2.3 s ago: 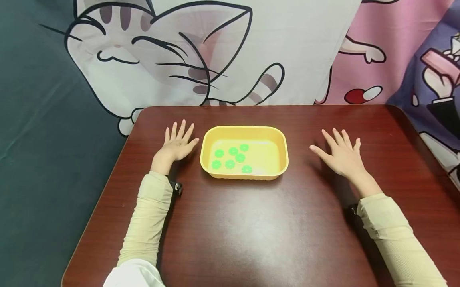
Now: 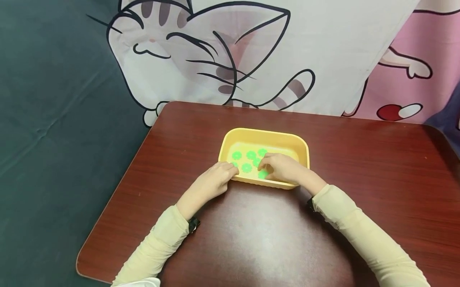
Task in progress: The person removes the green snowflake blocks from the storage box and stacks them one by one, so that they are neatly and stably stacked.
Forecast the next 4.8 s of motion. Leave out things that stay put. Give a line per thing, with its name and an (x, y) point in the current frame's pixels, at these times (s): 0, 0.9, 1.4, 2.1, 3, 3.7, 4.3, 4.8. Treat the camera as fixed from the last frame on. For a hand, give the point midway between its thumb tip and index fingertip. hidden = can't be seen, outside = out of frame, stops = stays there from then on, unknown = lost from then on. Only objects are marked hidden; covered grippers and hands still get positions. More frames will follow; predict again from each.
green snowflake block: (263, 175) (263, 174) (264, 174) (305, 149) (331, 163) (323, 169) (321, 171) (319, 173)
right hand: (262, 176) (263, 176) (262, 175) (305, 152) (332, 167) (323, 172) (321, 173) (316, 153)

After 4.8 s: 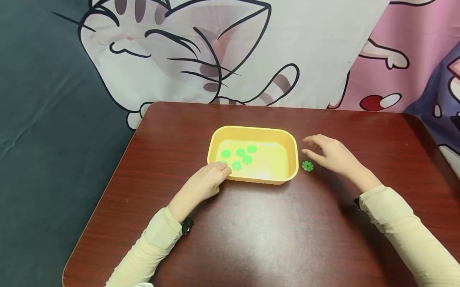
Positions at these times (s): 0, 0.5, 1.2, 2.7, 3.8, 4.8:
green snowflake block: (247, 159) (247, 159) (247, 159) (253, 154) (316, 151) (307, 165)
right hand: (303, 148) (270, 142) (247, 164) (251, 158) (314, 153) (305, 169)

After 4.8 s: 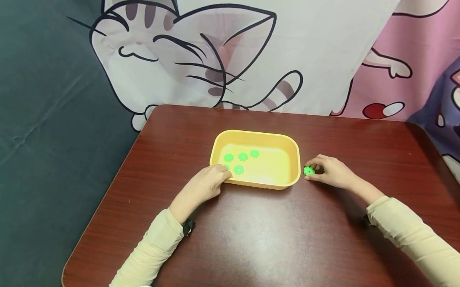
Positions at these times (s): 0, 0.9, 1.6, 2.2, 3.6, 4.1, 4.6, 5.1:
right hand: (307, 174) (308, 173) (309, 162) (278, 147) (251, 160) stops

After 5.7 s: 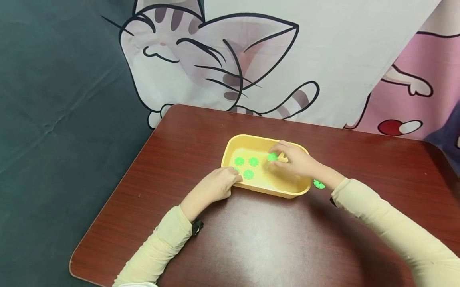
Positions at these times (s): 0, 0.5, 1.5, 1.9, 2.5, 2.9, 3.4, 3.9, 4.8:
green snowflake block: (272, 157) (296, 156) (323, 175) (320, 180) stops
right hand: (271, 159) (294, 159) (321, 177) (319, 182) (318, 183) (318, 183) (319, 176) (316, 160) (269, 162)

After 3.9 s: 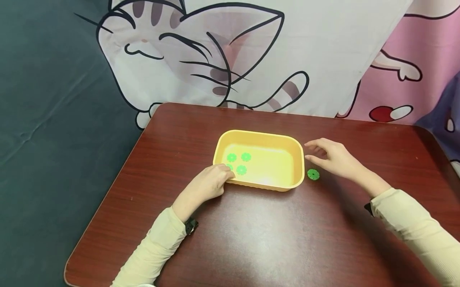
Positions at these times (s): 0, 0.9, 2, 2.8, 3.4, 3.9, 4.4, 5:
green snowflake block: (242, 170) (242, 170) (240, 172) (239, 173) (239, 174) (244, 169) (255, 175) (252, 178)
right hand: (307, 153) (260, 158) (239, 173) (238, 175) (239, 175) (243, 172) (254, 174) (251, 179)

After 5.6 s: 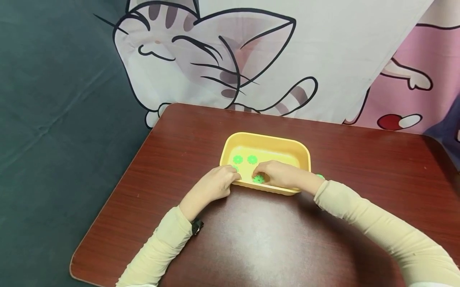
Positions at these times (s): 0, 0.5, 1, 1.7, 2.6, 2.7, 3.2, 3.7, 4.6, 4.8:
green snowflake block: (259, 179) (267, 171) (305, 159) (323, 176) (320, 177) (319, 178) (318, 180) (318, 180) (318, 180) hidden
right hand: (257, 181) (267, 173) (306, 162) (324, 178) (322, 179) (322, 180) (322, 174) (309, 147) (243, 150) (236, 156)

